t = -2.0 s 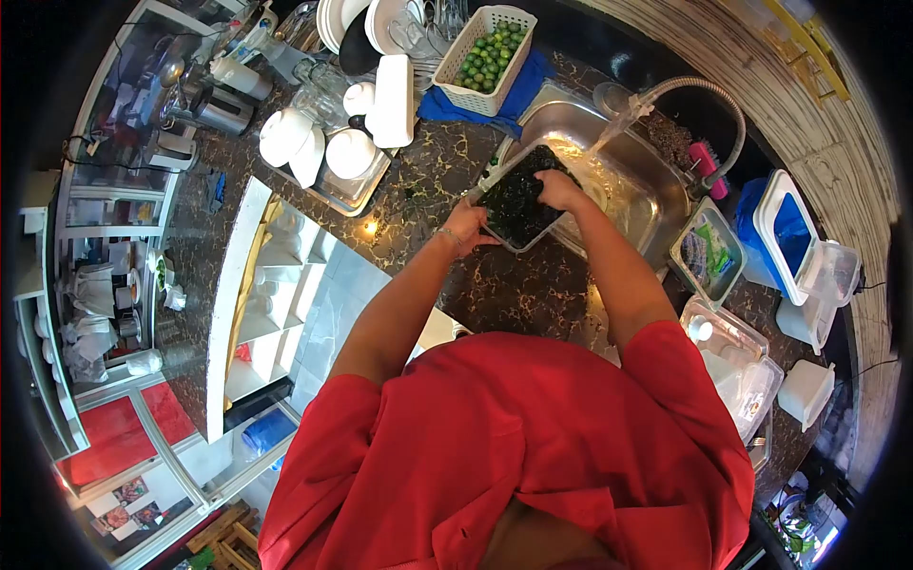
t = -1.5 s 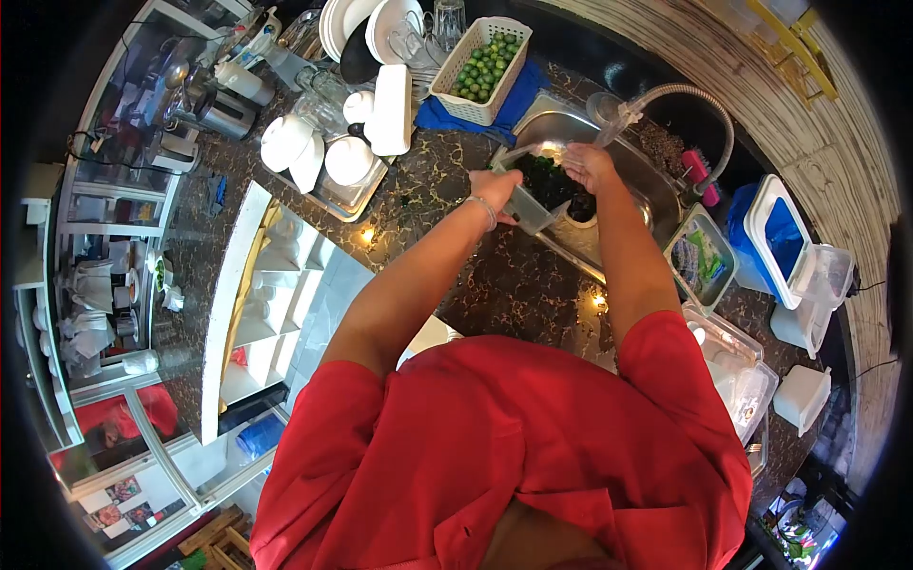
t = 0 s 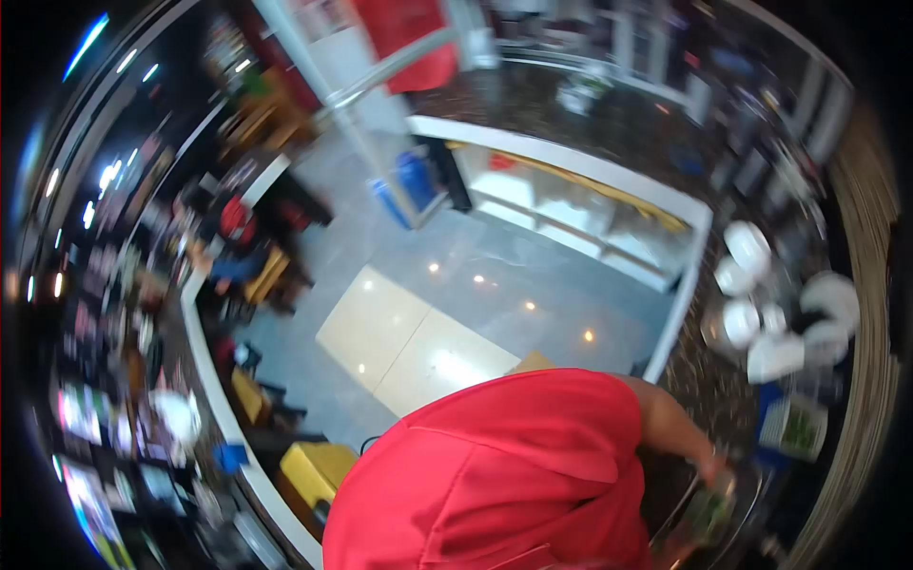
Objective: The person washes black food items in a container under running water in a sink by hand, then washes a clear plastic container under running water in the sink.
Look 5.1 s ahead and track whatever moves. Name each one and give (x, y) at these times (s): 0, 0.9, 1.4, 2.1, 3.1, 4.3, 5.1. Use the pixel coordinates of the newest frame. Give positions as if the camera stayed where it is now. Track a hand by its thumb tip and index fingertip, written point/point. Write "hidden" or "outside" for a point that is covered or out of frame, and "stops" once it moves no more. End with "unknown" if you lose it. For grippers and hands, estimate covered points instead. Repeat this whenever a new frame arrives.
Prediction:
clear plastic container: (709, 513) hidden hidden (743, 514) (717, 539) (730, 541) (744, 523)
blue-grey scouring sponge: outside outside outside outside outside (713, 538) (742, 513)
left hand: (714, 479)/(717, 468) (564, 288)/(563, 280) (619, 297)/(614, 297) (742, 440)/(742, 432) (748, 539)/(771, 521) (743, 533)/(757, 511) (758, 517)/(769, 491)
right hand: (701, 524)/(704, 511) (699, 365)/(698, 358) (712, 386)/(711, 380) (727, 547)/(729, 542) outside (712, 540)/(712, 538) (737, 516)/(740, 509)

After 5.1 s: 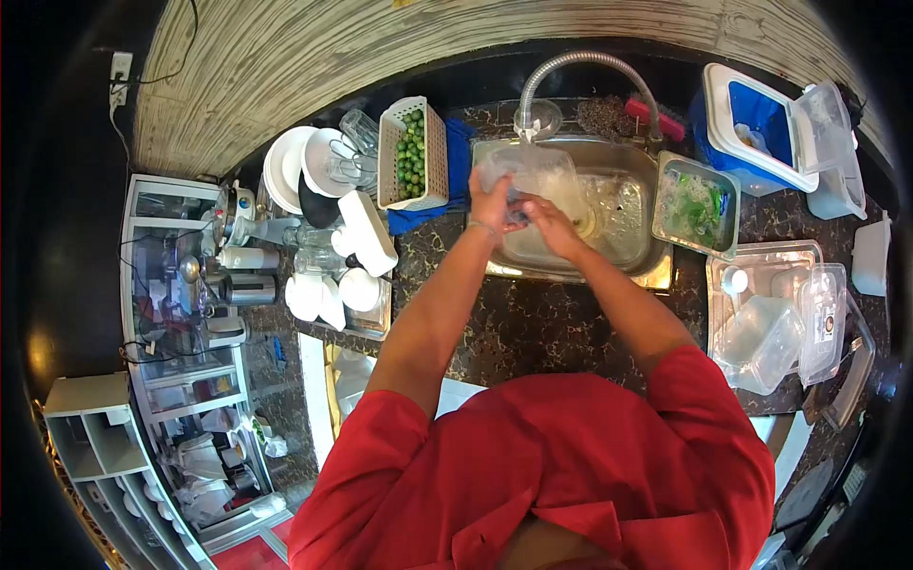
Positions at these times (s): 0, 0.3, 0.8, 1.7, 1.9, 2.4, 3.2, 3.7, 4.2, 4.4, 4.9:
clear plastic container: (532, 188) (529, 193) (514, 175) (530, 210) (533, 214) (547, 201) (562, 194) (581, 192) (592, 196) (559, 207) (545, 199)
blue-grey scouring sponge: (518, 211) (561, 215) (529, 229) (528, 247) (559, 208) (558, 185) (556, 198) (675, 204) (590, 171) (562, 185) (600, 150)
left hand: (513, 175)/(485, 168) (495, 156)/(481, 159) (516, 195)/(490, 195) (520, 214)/(500, 214) (519, 220)/(500, 213) (521, 194)/(513, 195) (560, 175)/(549, 154) (546, 182)/(550, 184) (556, 180)/(565, 170) (543, 185)/(550, 178) (517, 201)/(513, 192)
right hand: (529, 204)/(524, 196) (564, 232)/(562, 213) (535, 234)/(530, 221) (537, 250)/(526, 241) (551, 225)/(547, 221) (557, 205)/(556, 185) (559, 221)/(558, 192) (684, 216)/(689, 206) (584, 168)/(597, 154) (561, 172)/(569, 159) (587, 138)/(585, 150)

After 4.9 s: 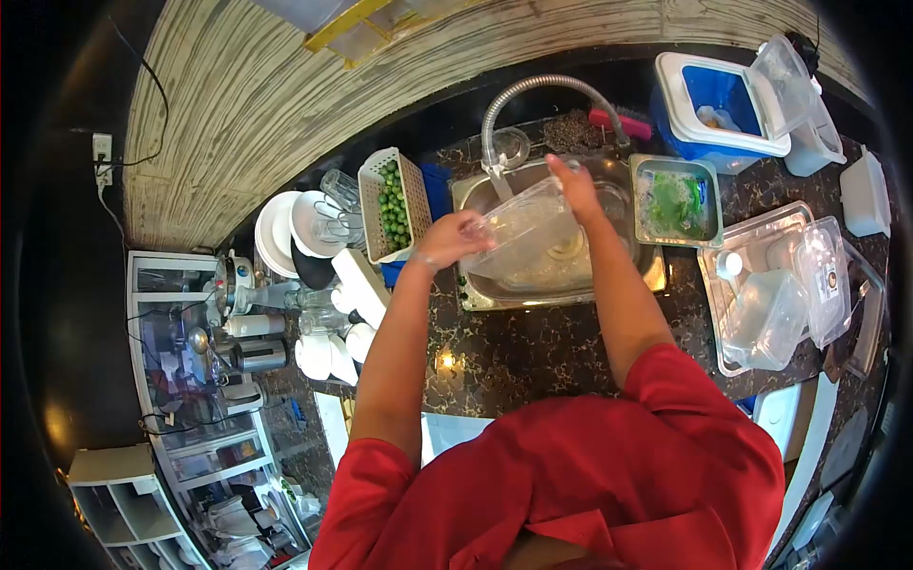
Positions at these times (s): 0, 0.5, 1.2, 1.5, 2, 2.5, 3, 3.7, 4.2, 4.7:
clear plastic container: (522, 228) (541, 222) (533, 233) (506, 248) (525, 248) (536, 227) (512, 226) (544, 236) (567, 217) (551, 234)
blue-grey scouring sponge: (568, 167) (571, 192) (590, 209) (516, 203) (496, 193) (650, 200) (669, 218) stops
left hand: (494, 237)/(490, 227) (538, 249)/(529, 224) (519, 231)/(500, 227) (502, 219)/(499, 218) (518, 202)/(523, 201) (516, 195)/(519, 201) (499, 225)/(503, 223) (488, 216)/(498, 227) (521, 209)/(507, 181) (530, 185)/(532, 181)
right hand: (552, 158)/(555, 170) (568, 174)/(555, 183) (573, 201)/(576, 204) (508, 196)/(511, 194) (484, 192)/(500, 184) (619, 193)/(636, 185) (488, 151)/(489, 170) (571, 164)/(581, 160) (619, 222)/(619, 169) (583, 262)/(603, 229)

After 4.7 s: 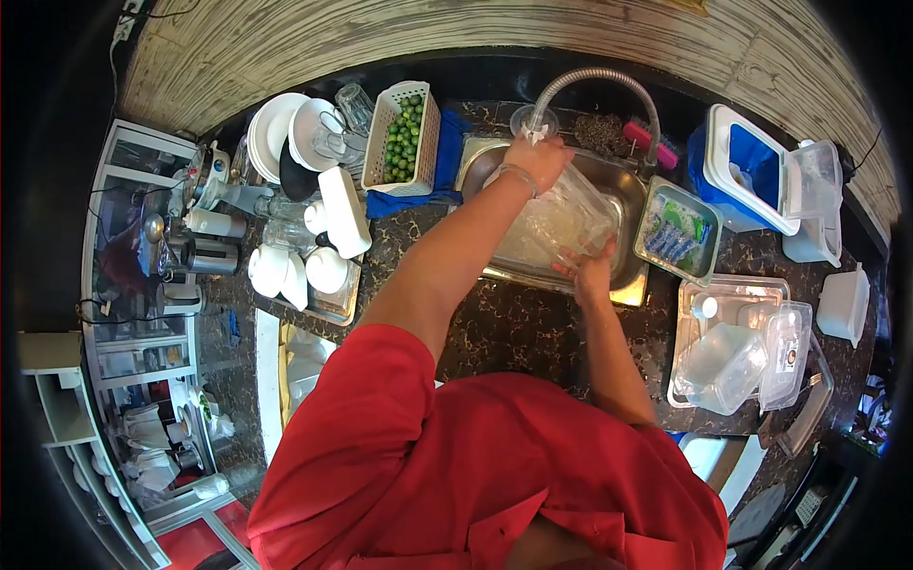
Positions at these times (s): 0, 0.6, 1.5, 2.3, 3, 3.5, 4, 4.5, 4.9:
clear plastic container: (556, 217) (531, 198) (515, 192) (528, 219) (526, 210) (520, 197) (534, 207) (523, 194) (515, 174)
left hand: (555, 164)/(557, 162) (488, 173)/(484, 144) (491, 189)/(473, 151) (530, 184)/(522, 172) (513, 175)/(517, 180) (474, 178)/(474, 181) (547, 161)/(530, 142) (542, 144)/(530, 122) (481, 186)/(500, 197)
right hand: (577, 254)/(604, 230) (583, 201)/(588, 180) (564, 198)/(568, 186) (479, 159)/(487, 170) (507, 129)/(517, 148) (534, 215)/(540, 208) (534, 167)/(524, 167) (555, 154)/(547, 149) (561, 153)/(550, 151)

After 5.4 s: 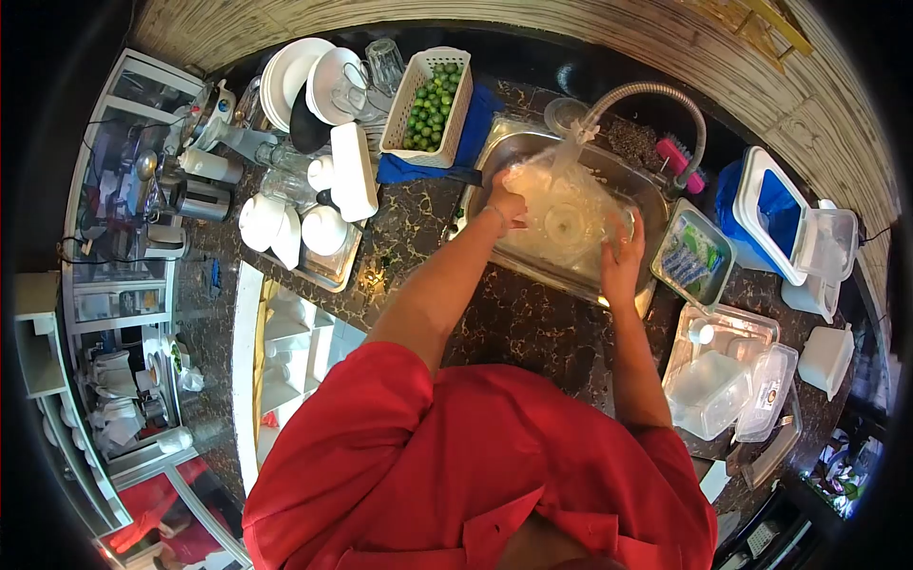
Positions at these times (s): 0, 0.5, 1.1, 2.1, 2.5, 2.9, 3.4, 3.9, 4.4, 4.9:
clear plastic container: (565, 214) (577, 224) (562, 197) (559, 207) (572, 226) (545, 180) (615, 184) (547, 175) (550, 221) (556, 220)
left hand: (527, 206)/(515, 179) (538, 182)/(537, 167) (551, 164)/(539, 143) (527, 192)/(522, 179) (525, 199)/(528, 191) (495, 164)/(502, 137) (571, 180)/(575, 172) (525, 159)/(516, 144) (546, 201)/(544, 161) (548, 178)/(529, 173)
right hand: (601, 248)/(599, 229) (613, 262)/(637, 229) (592, 221)/(595, 208) (584, 177)/(581, 168) (630, 216)/(648, 199) (588, 209)/(593, 201) (640, 215)/(679, 175) (587, 191)/(602, 179) (536, 147)/(525, 152) (569, 112)/(557, 120)

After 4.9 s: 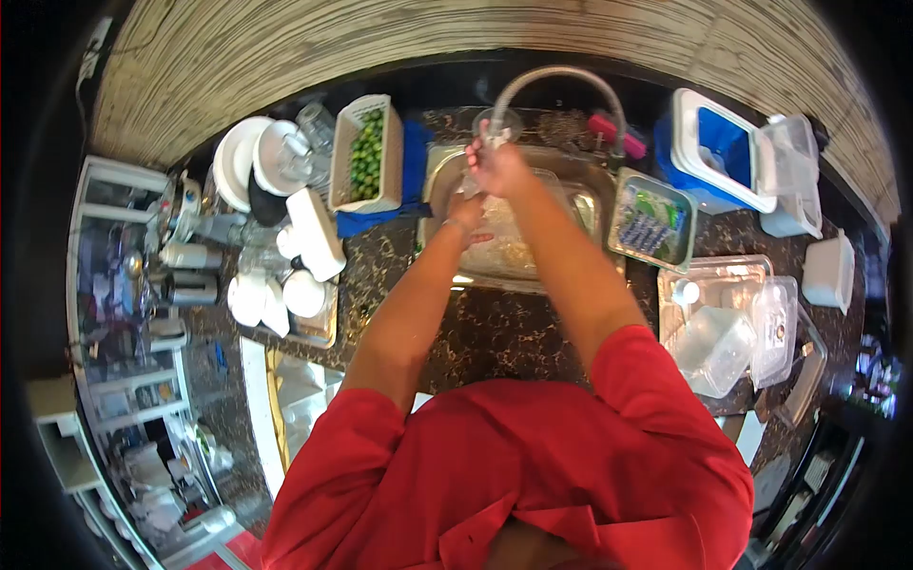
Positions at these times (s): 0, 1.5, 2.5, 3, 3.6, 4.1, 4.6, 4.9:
clear plastic container: (506, 228) (529, 204) (496, 221) (506, 229) (516, 217) (506, 202) (531, 203) (492, 206)
left hand: (485, 191)/(470, 192) (479, 177)/(480, 172) (488, 238)/(470, 207) (502, 192)/(487, 173) (460, 180)/(477, 190) (459, 209)/(458, 185) (487, 165)/(484, 155) (475, 190)/(457, 160)
right hand: (481, 124)/(472, 135) (569, 234)/(587, 216) (478, 147)/(476, 156) (474, 151)/(463, 162) (464, 199)/(462, 184) (561, 194)/(565, 181) (575, 232)/(581, 223) (515, 182)/(530, 176)

